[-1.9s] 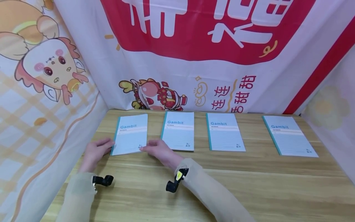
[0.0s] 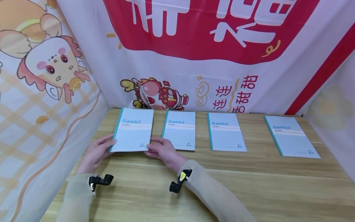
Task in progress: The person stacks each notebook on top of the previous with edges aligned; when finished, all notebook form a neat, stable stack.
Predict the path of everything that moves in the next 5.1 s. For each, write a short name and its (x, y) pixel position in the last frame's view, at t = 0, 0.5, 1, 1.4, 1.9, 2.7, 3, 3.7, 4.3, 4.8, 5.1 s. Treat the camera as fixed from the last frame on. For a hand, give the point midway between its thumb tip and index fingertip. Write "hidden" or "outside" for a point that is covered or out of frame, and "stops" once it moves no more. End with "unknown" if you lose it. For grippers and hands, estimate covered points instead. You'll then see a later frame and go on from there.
light blue Gambit notebook: (133, 129) (136, 129) (141, 128) (146, 129) (152, 128) (162, 126) (166, 126) (173, 124) (179, 122) stops
left hand: (114, 137) (116, 135) (121, 134) (126, 135) (132, 135) (141, 136) (145, 137) (151, 135) (157, 132) stops
right hand: (146, 142) (149, 141) (154, 141) (158, 142) (165, 140) (175, 139) (180, 138) (186, 136) (192, 133) stops

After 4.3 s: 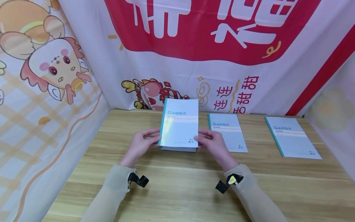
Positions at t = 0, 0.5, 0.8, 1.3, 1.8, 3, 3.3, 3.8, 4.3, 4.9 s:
light blue Gambit notebook: (180, 123) (181, 122) (181, 122) (181, 122) (181, 126) (180, 129) stops

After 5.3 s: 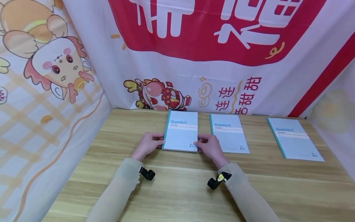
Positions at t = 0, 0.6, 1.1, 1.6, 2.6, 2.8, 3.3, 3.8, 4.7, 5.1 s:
left hand: (163, 137) (162, 137) (162, 133) (166, 126) (192, 137) (196, 139) (209, 148) (213, 147) (212, 140) (213, 139)
right hand: (193, 138) (193, 138) (198, 133) (210, 125) (230, 128) (234, 130) (242, 134) (245, 137) stops

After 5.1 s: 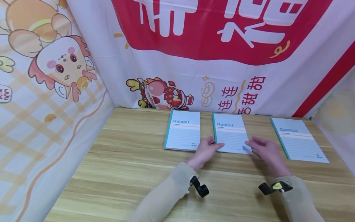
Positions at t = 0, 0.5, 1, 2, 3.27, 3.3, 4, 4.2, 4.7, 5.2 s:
light blue Gambit notebook: (231, 133) (230, 134) (231, 134) (232, 132) (229, 132) (228, 132) (224, 136) (222, 136) (219, 136) (212, 131)
left hand: (215, 139) (216, 139) (215, 140) (217, 137) (209, 139) (209, 139) (203, 143) (202, 144) (197, 146) (190, 142)
right hand: (247, 138) (247, 138) (246, 138) (247, 139) (242, 140) (242, 140) (238, 143) (237, 144) (233, 144) (227, 141)

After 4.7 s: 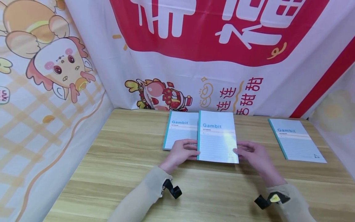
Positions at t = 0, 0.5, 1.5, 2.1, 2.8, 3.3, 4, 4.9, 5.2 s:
light blue Gambit notebook: (217, 136) (211, 132) (196, 127) (186, 125) (183, 128) stops
left hand: (196, 146) (189, 143) (174, 137) (165, 135) (163, 136) stops
right hand: (232, 144) (226, 142) (210, 138) (200, 136) (196, 137) stops

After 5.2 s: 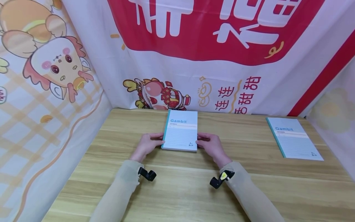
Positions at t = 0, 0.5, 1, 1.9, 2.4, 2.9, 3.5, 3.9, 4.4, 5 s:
left hand: (162, 137) (162, 137) (162, 137) (168, 130) (183, 139) (193, 145) (211, 153) (227, 164) (248, 163) (266, 153)
right hand: (194, 137) (193, 137) (194, 137) (211, 130) (228, 137) (249, 141) (278, 142) (290, 142) (313, 147) (317, 147)

